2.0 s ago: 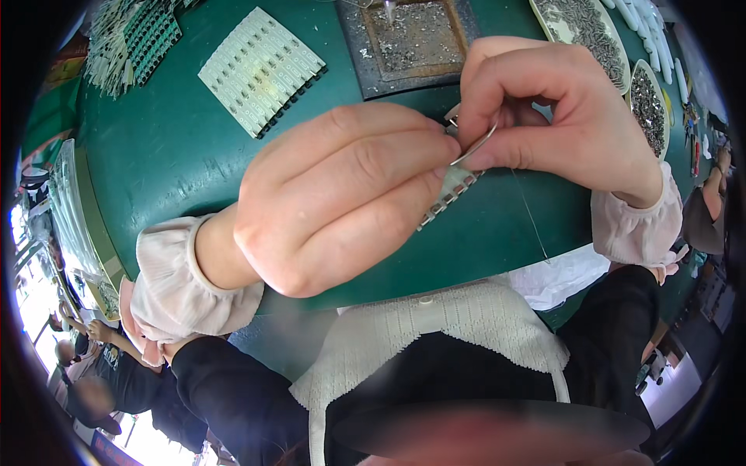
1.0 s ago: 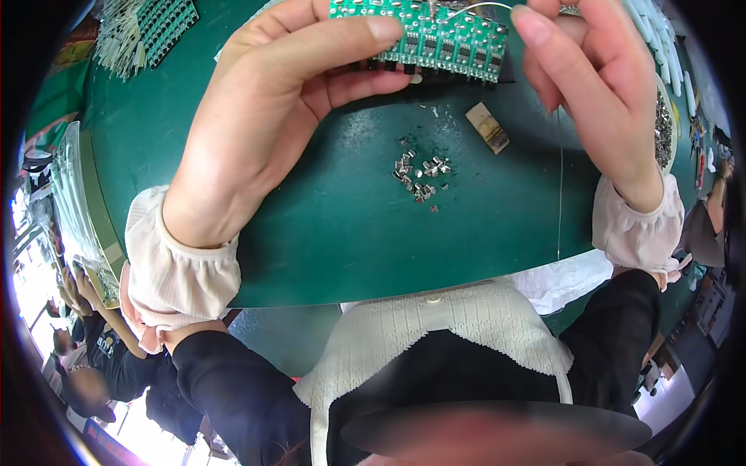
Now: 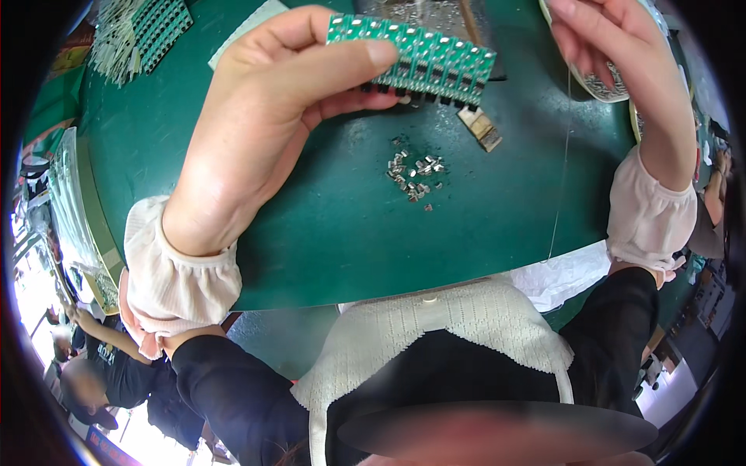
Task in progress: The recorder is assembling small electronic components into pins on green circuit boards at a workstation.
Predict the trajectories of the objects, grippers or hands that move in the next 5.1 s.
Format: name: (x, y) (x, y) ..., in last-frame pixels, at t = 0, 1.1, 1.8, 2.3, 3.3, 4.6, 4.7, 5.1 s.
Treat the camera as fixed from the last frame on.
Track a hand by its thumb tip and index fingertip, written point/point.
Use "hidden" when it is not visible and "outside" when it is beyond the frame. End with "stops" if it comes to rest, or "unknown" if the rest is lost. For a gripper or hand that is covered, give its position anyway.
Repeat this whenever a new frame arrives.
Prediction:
green circuit board with pale back: (413, 61) (475, 165) (469, 170) (465, 174) (466, 175) (425, 35) (431, 31) (441, 105)
thin silver solder wire: (569, 99) (534, 76) (533, 137) (536, 142) (537, 112) (480, 3) (487, 2) (611, 77)
left hand: (350, 49)/(368, 40) (402, 171)/(445, 151) (407, 181)/(443, 156) (409, 189)/(443, 156) (413, 182)/(446, 161) (360, 7)/(350, 21) (352, 3)/(357, 13) (394, 95)/(394, 87)
right hand: (539, 8)/(552, 17) (502, 95)/(500, 79) (498, 151)/(499, 120) (487, 161)/(489, 140) (486, 156)/(500, 128) (511, 32)/(533, 31) (518, 29)/(539, 29) (589, 7)/(603, 12)

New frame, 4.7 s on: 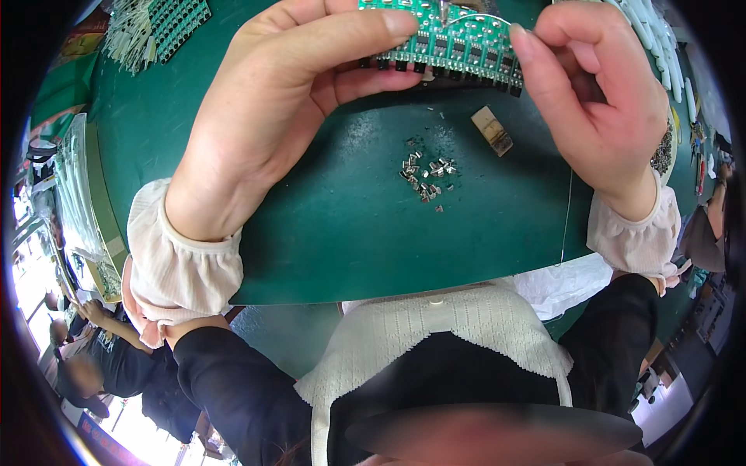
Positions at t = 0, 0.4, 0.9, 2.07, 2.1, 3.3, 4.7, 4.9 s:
green circuit board with pale back: (443, 44) (449, 112) (466, 168) (473, 159) (473, 161) (448, 88) (451, 79) (458, 118)
thin silver solder wire: (495, 19) (610, 91) (605, 145) (510, 117) (507, 117) (497, 42) (544, 19) (608, 132)
left hand: (373, 13)/(377, 23) (406, 101)/(407, 94) (413, 170)/(431, 161) (406, 167)/(448, 144) (407, 164)/(450, 142) (402, 89)/(396, 78) (388, 53)/(391, 57) (409, 117)/(404, 102)
right hand: (523, 45)/(541, 46) (593, 23)/(606, 28) (579, 33)/(585, 35) (497, 135)/(497, 118) (494, 143)/(493, 125) (521, 74)/(525, 51) (570, 40)/(571, 32) (608, 25)/(612, 28)

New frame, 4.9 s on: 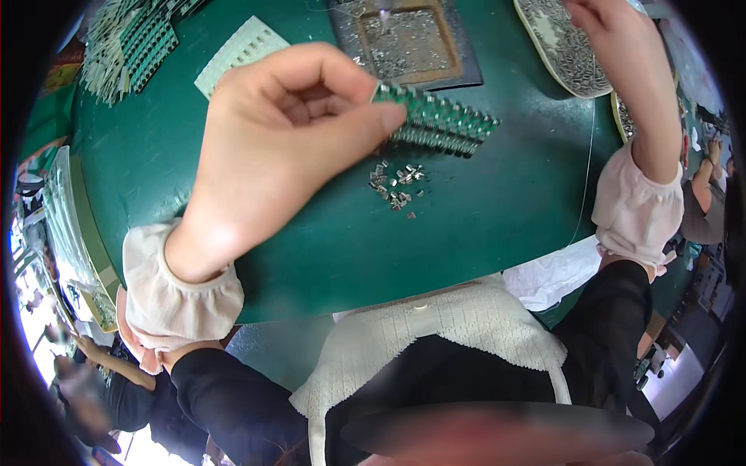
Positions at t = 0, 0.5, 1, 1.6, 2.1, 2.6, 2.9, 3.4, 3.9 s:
green circuit board with pale back: (429, 119) (449, 156) (447, 160) (451, 166) (453, 159) (452, 157) (449, 158) (451, 126) (420, 55)
thin silver solder wire: (592, 116) (587, 136) (475, 124) (485, 127) (495, 117) (499, 115) (492, 120) (514, 9) (464, 25)
left hand: (377, 123)/(370, 108) (373, 170)/(413, 154) (386, 173)/(424, 151) (389, 173)/(425, 156) (392, 167)/(424, 146) (390, 155)/(422, 141) (392, 157)/(420, 144) (390, 142)/(401, 126) (336, 36)/(345, 45)
right hand: (581, 5)/(587, 7) (552, 11)/(561, 15) (473, 143)/(466, 122) (472, 152)/(469, 129) (468, 146)/(469, 123) (471, 148)/(467, 124) (470, 152)/(466, 124) (483, 53)/(496, 51) (504, 76)/(510, 64)

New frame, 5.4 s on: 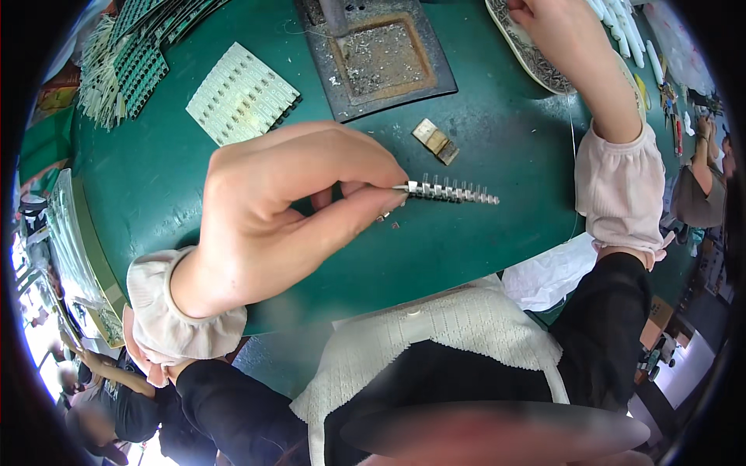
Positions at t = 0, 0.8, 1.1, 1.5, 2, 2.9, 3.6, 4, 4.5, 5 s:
green circuit board with pale back: (437, 191) (391, 154) (372, 138) (379, 138) (356, 120) (349, 113) (350, 115) (350, 130) (294, 124) (318, 126)
thin silver solder wire: (572, 128) (472, 22) (435, 118) (438, 100) (419, 113) (416, 116) (426, 121) hidden hidden hidden
left hand: (360, 204)/(373, 185) (338, 172)/(352, 147) (352, 184)/(379, 166) (348, 180)/(375, 160) (359, 203)/(386, 173) (366, 196)/(386, 165) (377, 191)/(392, 164) (363, 203)/(377, 177) (373, 217)/(345, 227) (414, 132)/(397, 130)
right hand: (523, 10)/(527, 9) (491, 50)/(493, 39) (445, 130)/(438, 114) (454, 121)/(447, 104) (431, 151)/(428, 134) (431, 163)/(431, 138) (444, 160)/(442, 142) (476, 97)/(477, 88) (545, 17)/(547, 7) (524, 74)/(532, 71)

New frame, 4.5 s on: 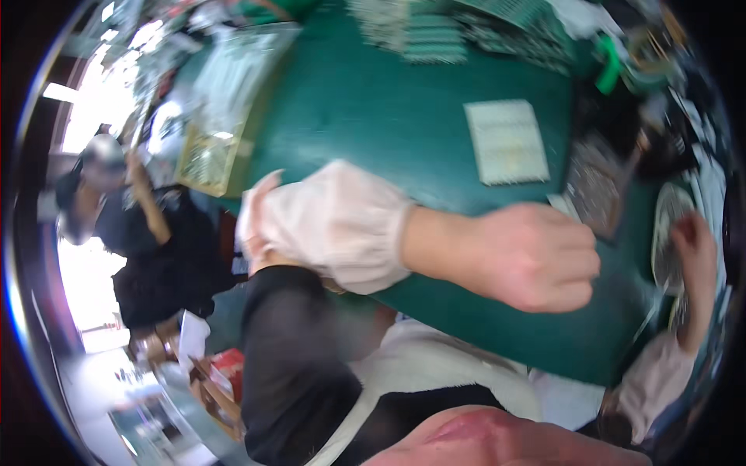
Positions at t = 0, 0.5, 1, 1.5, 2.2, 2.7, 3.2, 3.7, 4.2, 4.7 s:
green circuit board with pale back: (562, 205) (568, 216) (573, 227) (577, 237) (592, 233) (587, 237) (585, 237) (585, 237) (582, 250) (590, 238)
thin silver solder wire: hidden hidden hidden (616, 218) (622, 209) (621, 208) (622, 210) (622, 208) (675, 276) (662, 299)
left hand: (554, 285)/(548, 279) (593, 257)/(586, 249) (593, 230)/(583, 223) (586, 197)/(579, 191) (599, 185)/(596, 190) (594, 191)/(592, 195) (584, 183)/(582, 189) (582, 183)/(581, 187) (587, 206)/(583, 207) (593, 188)/(588, 189)
right hand: (679, 230)/(684, 223) (653, 264)/(656, 265) (636, 244)/(641, 244) (626, 235)/(634, 235) (631, 229)/(638, 227) (631, 228)/(638, 225) (629, 231)/(637, 225) (629, 229)/(637, 226) (689, 215)/(690, 223) (681, 219)/(687, 228)

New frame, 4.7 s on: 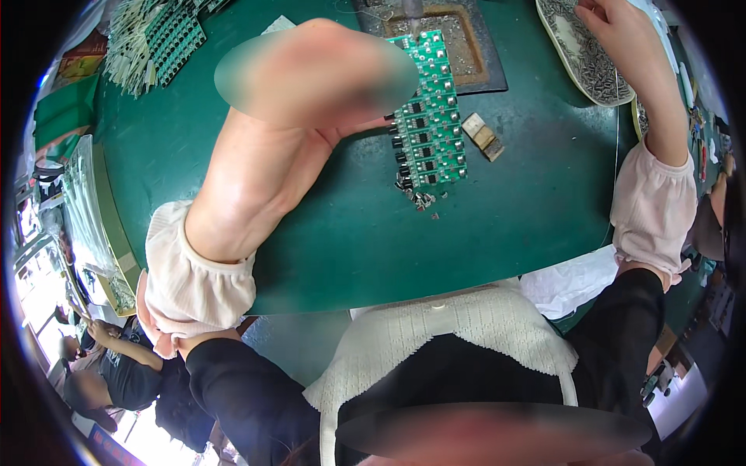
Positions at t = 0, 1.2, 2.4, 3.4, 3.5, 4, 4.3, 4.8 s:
green circuit board with pale back: (428, 110) (447, 134) (431, 108) (470, 162) (454, 130) (446, 104) stops
thin silver solder wire: (617, 116) (613, 102) (486, 149) (492, 48) (490, 51) (475, 36) (472, 34) (465, 32)
left hand: (376, 43)/(372, 50) (405, 176)/(434, 179) (428, 186)/(446, 174) (418, 187)/(436, 180) (424, 160)/(419, 127) (361, 58)/(374, 61) (365, 50)/(383, 59) (350, 45)/(369, 50)
right hand: (583, 12)/(598, 20) (587, 31)/(592, 29) (496, 165)/(492, 146) (505, 80)/(512, 77) (507, 84)/(516, 73) (507, 57)/(516, 52) (499, 62)/(503, 52) (493, 54)/(501, 44)

